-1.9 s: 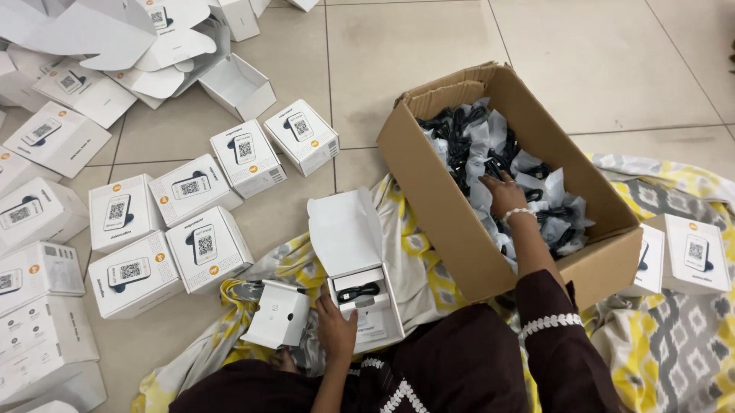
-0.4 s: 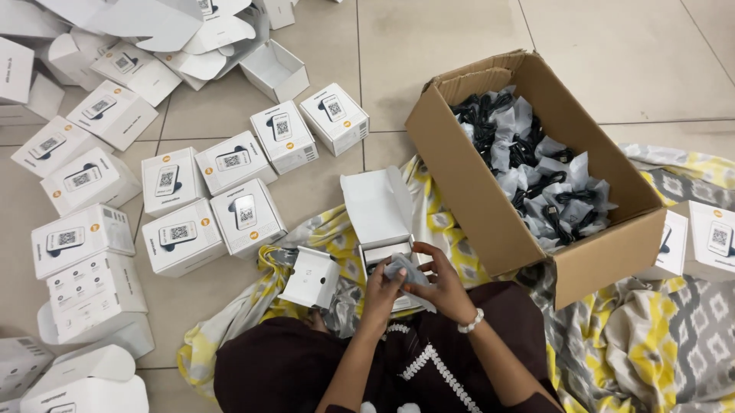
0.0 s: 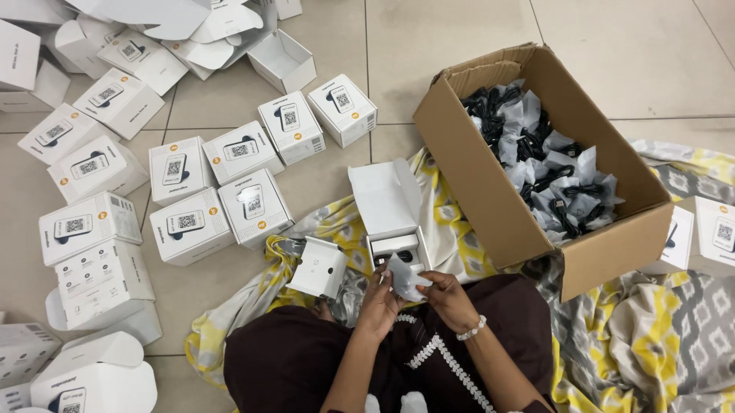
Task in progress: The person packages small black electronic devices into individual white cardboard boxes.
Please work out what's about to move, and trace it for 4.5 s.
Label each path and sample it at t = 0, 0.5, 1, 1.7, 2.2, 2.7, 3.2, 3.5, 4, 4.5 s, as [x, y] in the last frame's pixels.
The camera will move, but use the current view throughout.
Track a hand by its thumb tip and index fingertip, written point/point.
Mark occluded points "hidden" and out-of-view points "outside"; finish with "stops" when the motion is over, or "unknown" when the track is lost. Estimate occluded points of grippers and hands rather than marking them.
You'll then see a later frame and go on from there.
white cardboard insert: [318, 268] [318, 268] [318, 268] [318, 268] [318, 268] [318, 268] [318, 268] [318, 268] [318, 268] [327, 254]
plastic-wrapped black adapter: [407, 279] [413, 306] [408, 300] [407, 277] [397, 262] stops
left hand: [387, 274]/[390, 264] [419, 314]/[414, 296] [411, 304]/[400, 292] [394, 293]/[376, 251] [384, 275]/[372, 228] [379, 272]/[373, 231] [380, 272]/[373, 232] [380, 274]/[372, 233] [387, 274]/[372, 233] [337, 281]/[309, 242]
right hand: [420, 286]/[414, 279] [417, 318]/[420, 282] [430, 292]/[414, 291] [416, 282]/[419, 273] [401, 266]/[409, 261] [403, 266]/[410, 266] [393, 267]/[406, 256] [400, 267]/[403, 260] [395, 270]/[401, 259] [403, 260]/[405, 250]

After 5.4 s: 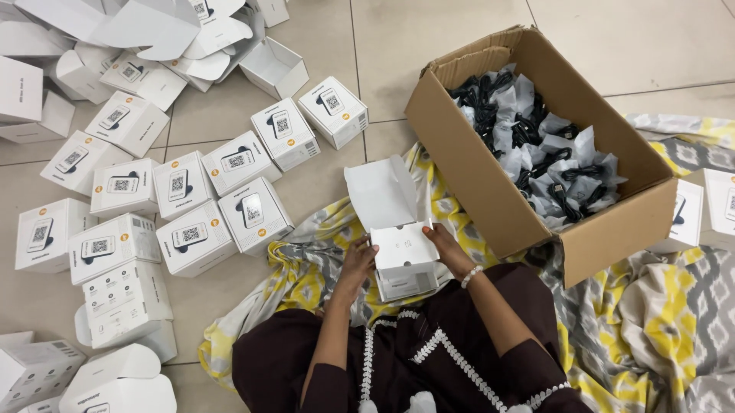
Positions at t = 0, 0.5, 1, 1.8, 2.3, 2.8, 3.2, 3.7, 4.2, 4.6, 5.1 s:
left hand: [377, 246]/[371, 237] [376, 249]/[373, 243] [385, 258]/[364, 236] [377, 287]/[367, 241] [378, 284]/[366, 241] [387, 264]/[367, 238] [385, 258]/[372, 236] [376, 242]/[355, 225] [378, 248]/[367, 229] [370, 244]/[361, 220] [376, 264]/[370, 241]
right hand: [425, 229]/[421, 230] [426, 233]/[426, 230] [421, 232]/[423, 226] [426, 278]/[418, 233] [430, 270]/[420, 227] [430, 275]/[419, 227] [425, 268]/[422, 227] [417, 258]/[415, 226] [425, 195]/[416, 200] [430, 213]/[420, 204] [430, 292]/[431, 237]

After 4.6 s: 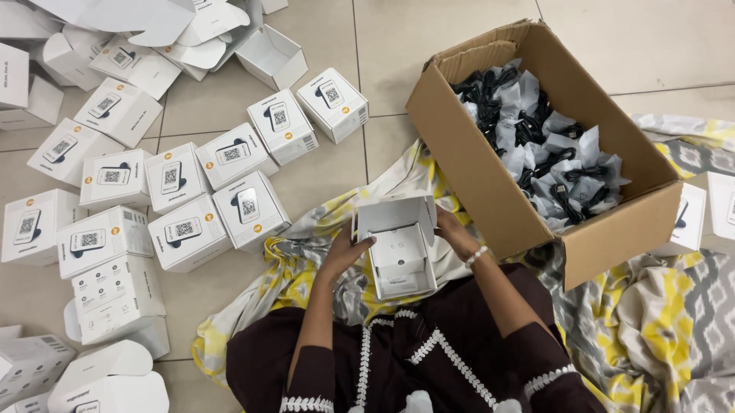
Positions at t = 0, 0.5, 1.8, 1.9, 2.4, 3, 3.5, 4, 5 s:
white product box with QR picture: [400, 252] [407, 266] [407, 259] [405, 264] [396, 264] [394, 260] [402, 261] [398, 260] [394, 259]
left hand: [373, 240]/[364, 215] [378, 261]/[372, 237] [388, 281]/[370, 248] [385, 283]/[367, 254] [376, 256]/[362, 236] [361, 270]/[354, 258] [377, 275]/[366, 261] [367, 270]/[358, 254] [368, 271]/[363, 273]
right hand: [435, 212]/[425, 202] [432, 291]/[435, 236] [424, 270]/[441, 216] [417, 274]/[430, 229] [409, 256]/[423, 235] [422, 246]/[428, 244] [429, 250]/[438, 252] [427, 255]/[428, 221] [418, 262]/[428, 220]

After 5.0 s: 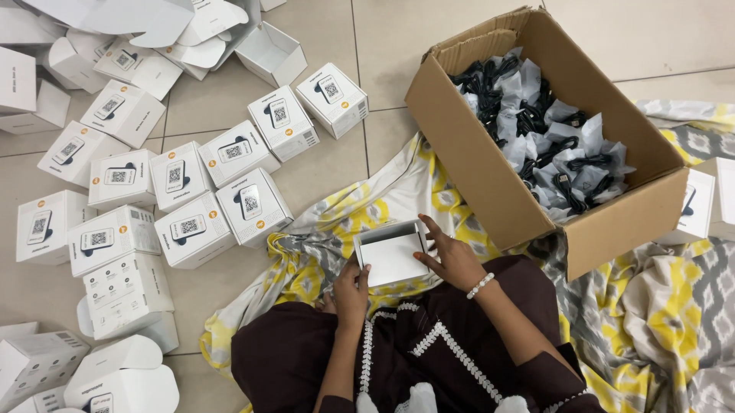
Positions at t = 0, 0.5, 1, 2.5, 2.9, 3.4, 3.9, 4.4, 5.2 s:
large brown cardboard carton: [546, 140] [546, 140] [546, 140] [546, 140] [549, 128] [563, 153] [544, 142] stops
white product box with QR picture: [392, 254] [395, 257] [396, 257] outside [717, 249] stops
white product box with QR picture: [254, 206] [254, 206] [254, 206] [254, 206] [254, 206] [254, 206] [265, 189] [381, 221] [377, 217]
left hand: [368, 266]/[363, 268] [369, 257]/[366, 231] [394, 291]/[376, 263] [347, 290]/[349, 276] [344, 290]/[347, 275] [292, 233]/[271, 229] [293, 202]/[245, 212] [406, 259]/[352, 243] [411, 276]/[358, 254]
right hand: [416, 256]/[425, 213] [423, 243]/[422, 224] [441, 254]/[432, 251] [716, 264]/[730, 273] [544, 228]/[548, 217] [563, 262]/[574, 256] [563, 278]/[582, 256] [400, 233]/[409, 222] [413, 226]/[409, 214]

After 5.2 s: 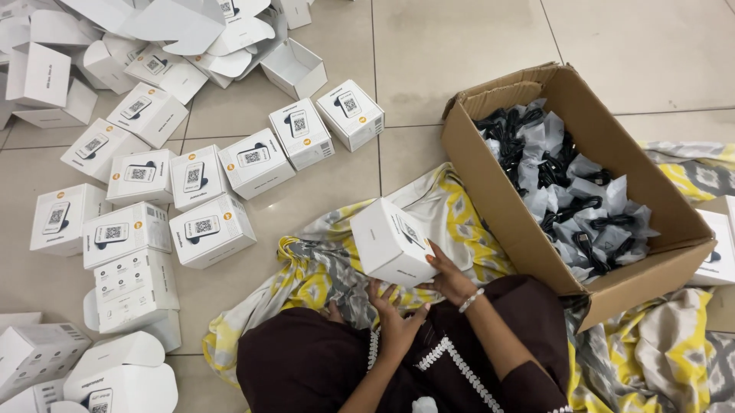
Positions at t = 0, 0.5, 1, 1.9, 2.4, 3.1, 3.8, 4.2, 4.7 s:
white product box with QR picture: [393, 242] [404, 274] [400, 263] [411, 248] [411, 255] [402, 259] [407, 266] [403, 259] [400, 255]
white cardboard insert: hidden hidden hidden hidden [407, 257] [400, 253] [393, 234] [310, 272] [312, 270]
left hand: [425, 305]/[372, 278] [457, 338]/[445, 313] [395, 286]/[369, 256] [416, 304]/[404, 255] [386, 232]/[383, 230] [408, 272]/[401, 236] [386, 265]/[368, 219] [351, 281]/[307, 250] [388, 269]/[367, 235]
right hand: [430, 254]/[424, 239] [421, 239]/[423, 217] [430, 268]/[433, 265] [447, 255]/[450, 265] [443, 254]/[442, 248] [433, 280]/[435, 258] [429, 276]/[436, 264] [480, 243]/[482, 237] [575, 239]/[589, 228]

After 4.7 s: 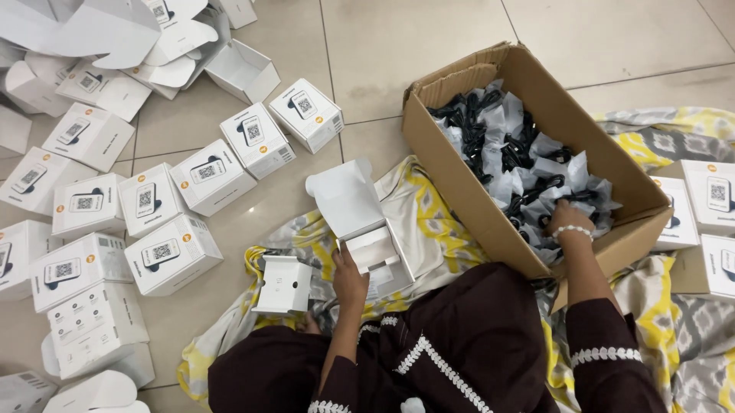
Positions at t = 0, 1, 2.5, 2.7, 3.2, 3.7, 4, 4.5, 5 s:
plastic-wrapped black adapter: hidden hidden [379, 281] [370, 288] [383, 294] [384, 280] [376, 260] [378, 255] [375, 254]
left hand: [366, 273]/[340, 241] [371, 272]/[336, 243] [373, 283]/[369, 274] [363, 277]/[362, 278] [371, 289]/[375, 285] [378, 283]/[373, 276] [377, 283]/[333, 240] [368, 273]/[356, 226] [369, 271]/[355, 228]
right hand: [548, 220]/[561, 207] [474, 197]/[474, 192] [396, 275]/[385, 264] [389, 302]/[382, 287] [388, 304]/[382, 286] [386, 294]/[386, 265] [379, 268]/[387, 257] [382, 263]/[389, 250] [378, 260]/[384, 242]

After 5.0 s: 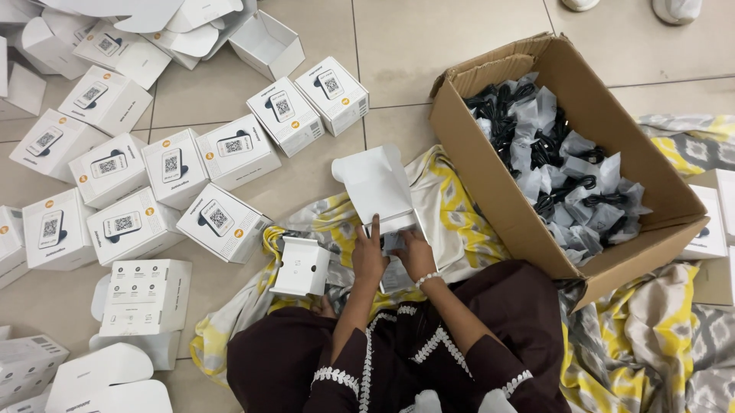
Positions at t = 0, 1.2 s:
right hand: [395, 249]/[402, 231] [428, 211]/[433, 203]

